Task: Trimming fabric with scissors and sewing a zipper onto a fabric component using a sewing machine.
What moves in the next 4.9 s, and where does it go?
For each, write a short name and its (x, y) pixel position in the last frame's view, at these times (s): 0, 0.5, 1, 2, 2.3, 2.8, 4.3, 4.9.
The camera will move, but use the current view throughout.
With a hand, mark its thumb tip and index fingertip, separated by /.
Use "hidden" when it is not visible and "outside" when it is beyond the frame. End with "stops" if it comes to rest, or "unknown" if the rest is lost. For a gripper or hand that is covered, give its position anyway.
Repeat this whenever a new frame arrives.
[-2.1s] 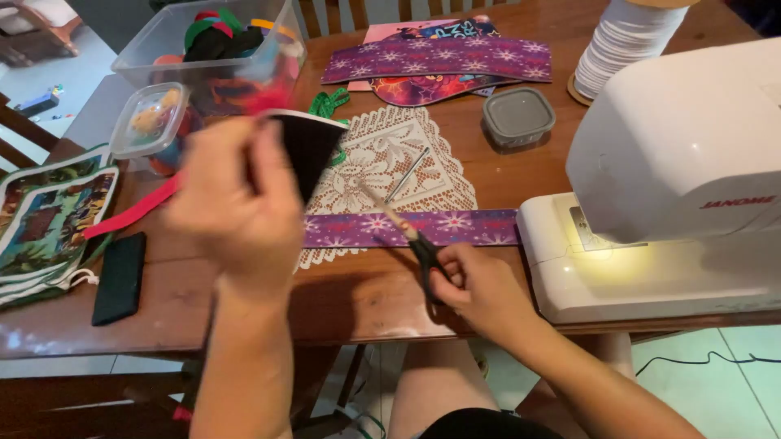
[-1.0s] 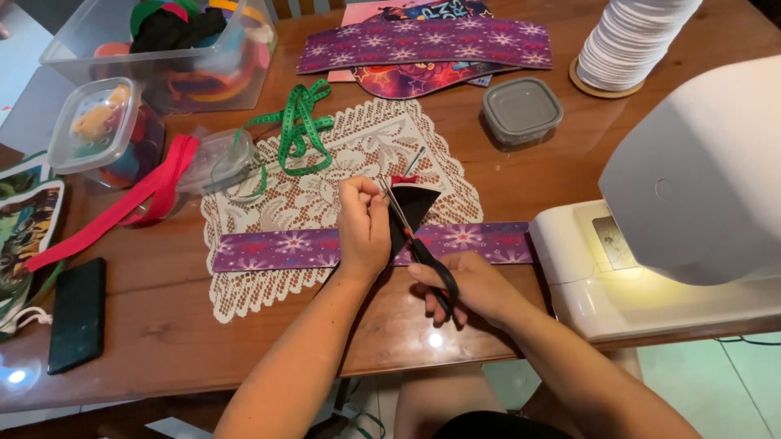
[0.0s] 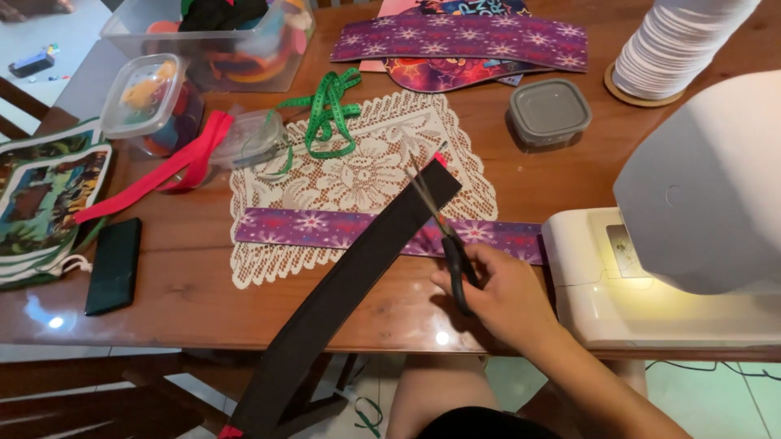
scissors with black and orange handles: (449, 238) (458, 137) (471, 150) stops
purple snowflake fabric strip with black lining and red zipper: (336, 293) (336, 293) (311, 324) (343, 378) outside (707, 422) (669, 398) (650, 407)
left hand: (361, 434)/(356, 433) (355, 386)/(325, 356) (236, 413)/(212, 388) outside/(211, 313) (504, 420)/(519, 326) (472, 404)/(493, 390) (527, 232)/(516, 195) (697, 414)/(687, 378)
right hand: (436, 279)/(452, 277) (482, 172)/(482, 163) (435, 195)/(449, 176) outside (756, 301)/(686, 353) outside (708, 401)/(718, 388) (686, 408)/(669, 385)

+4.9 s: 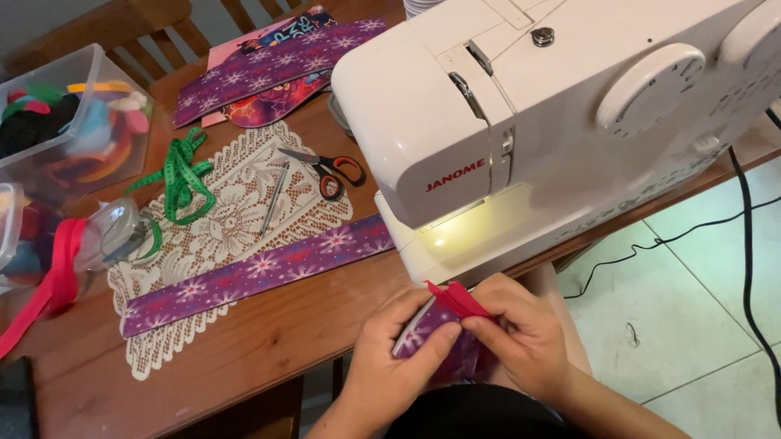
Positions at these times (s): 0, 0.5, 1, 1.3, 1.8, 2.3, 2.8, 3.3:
purple snowflake fabric strip with black lining and red zipper: (445, 332) (445, 328) (451, 299) (469, 292) (476, 283) (485, 279) (476, 271) (482, 278)
left hand: (456, 324)/(454, 296) (452, 315)/(446, 290) (455, 272)/(447, 267) (455, 240)/(449, 234) (468, 236)/(462, 229) (478, 259)/(468, 228) (463, 242)/(472, 221) (468, 255)/(472, 239)
right hand: (467, 320)/(457, 306) (460, 329)/(458, 327) (464, 315)/(454, 300) (484, 289)/(484, 254) (482, 284)/(479, 251) (488, 272)/(483, 243) (492, 243)/(507, 273) (490, 244)/(514, 271)

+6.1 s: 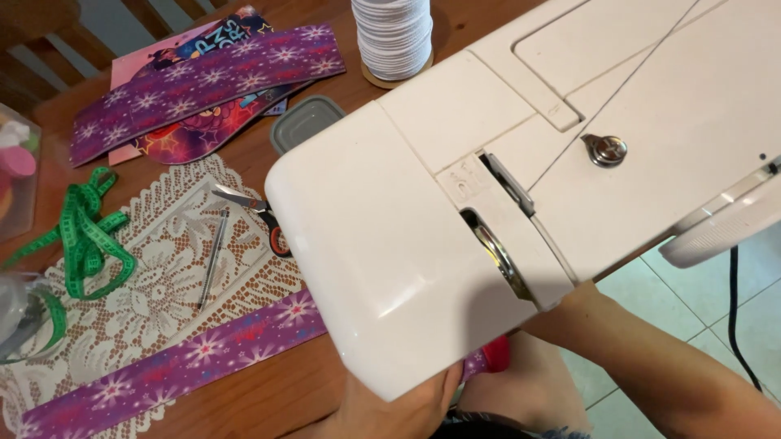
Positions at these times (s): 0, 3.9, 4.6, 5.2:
purple snowflake fabric strip with black lining and red zipper: hidden (463, 368) (466, 363) (481, 373)

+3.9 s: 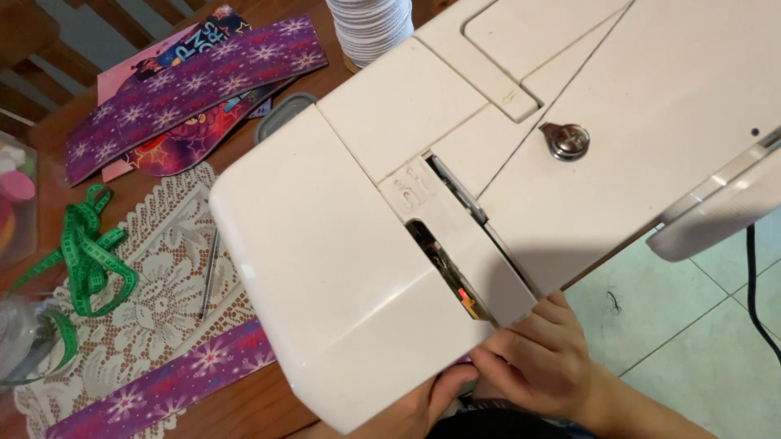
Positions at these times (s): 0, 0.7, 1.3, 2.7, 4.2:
purple snowflake fabric strip with black lining and red zipper: (465, 361) (468, 356) (484, 364) (489, 368) (493, 356)
right hand: (476, 338)/(487, 346) (484, 328)/(501, 345) (488, 378)/(495, 363) (487, 366)/(492, 363) (493, 352)/(507, 335)

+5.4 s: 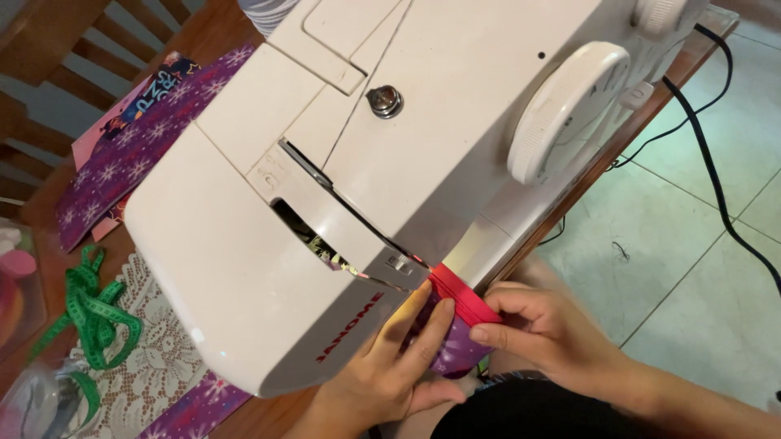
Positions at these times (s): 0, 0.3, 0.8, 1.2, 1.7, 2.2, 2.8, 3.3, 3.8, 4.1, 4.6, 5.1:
purple snowflake fabric strip with black lining and red zipper: (459, 327) (464, 334) (462, 331) (458, 333) (456, 324) (464, 336) (467, 337) (460, 331) (453, 330) (456, 327) (456, 344) (465, 334)
left hand: (468, 397)/(449, 309) (478, 409)/(449, 312) (472, 401)/(441, 308) (467, 400)/(431, 297) (468, 411)/(434, 305) (481, 414)/(447, 313) (478, 408)/(444, 306) (472, 401)/(432, 298) (449, 391)/(426, 297) (466, 399)/(431, 295) (438, 403)/(418, 297) (480, 435)/(454, 322)
right hand: (472, 331)/(481, 344) (472, 330)/(481, 345) (467, 326)/(479, 342) (461, 325)/(461, 319) (461, 344)/(469, 334) (471, 350)/(476, 344) (473, 358)/(484, 347) (469, 350)/(470, 339) (464, 333)/(465, 329) (468, 327)/(463, 323) (464, 317)/(452, 329) (469, 334)/(475, 341)

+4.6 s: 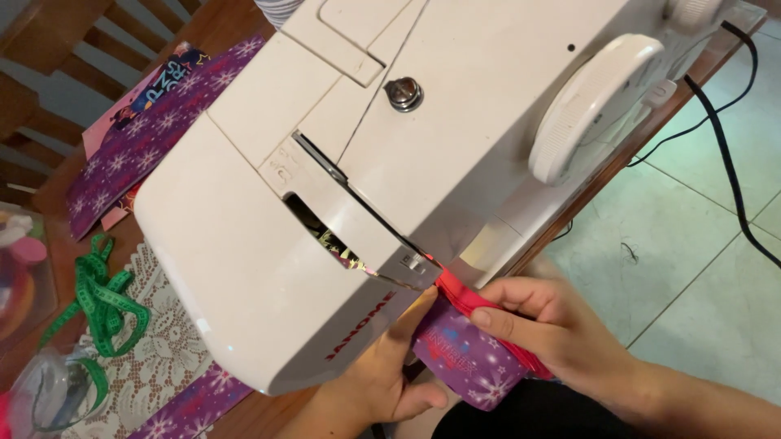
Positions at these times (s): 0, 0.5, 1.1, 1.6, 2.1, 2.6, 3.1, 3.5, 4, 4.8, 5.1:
purple snowflake fabric strip with black lining and red zipper: (466, 341) (475, 331) (475, 333) (467, 328) (460, 322) (455, 319) (465, 332) (468, 336) (480, 349) (485, 351) (473, 335)
left hand: (446, 400)/(428, 293) (489, 433)/(465, 319) (486, 425)/(459, 315) (479, 415)/(448, 306) (467, 400)/(437, 296) (467, 395)/(433, 289) (471, 415)/(439, 304) (474, 412)/(444, 298) (465, 415)/(437, 297) (479, 434)/(453, 310) (477, 428)/(448, 303)
right hand: (474, 314)/(461, 326) (478, 331)/(484, 339) (479, 328)/(490, 342) (474, 321)/(479, 334) (480, 332)/(471, 315) (482, 333)/(490, 322) (473, 358)/(485, 347) (473, 357)/(492, 340) (487, 331)/(462, 315) (479, 329)/(509, 354) (478, 325)/(502, 350)

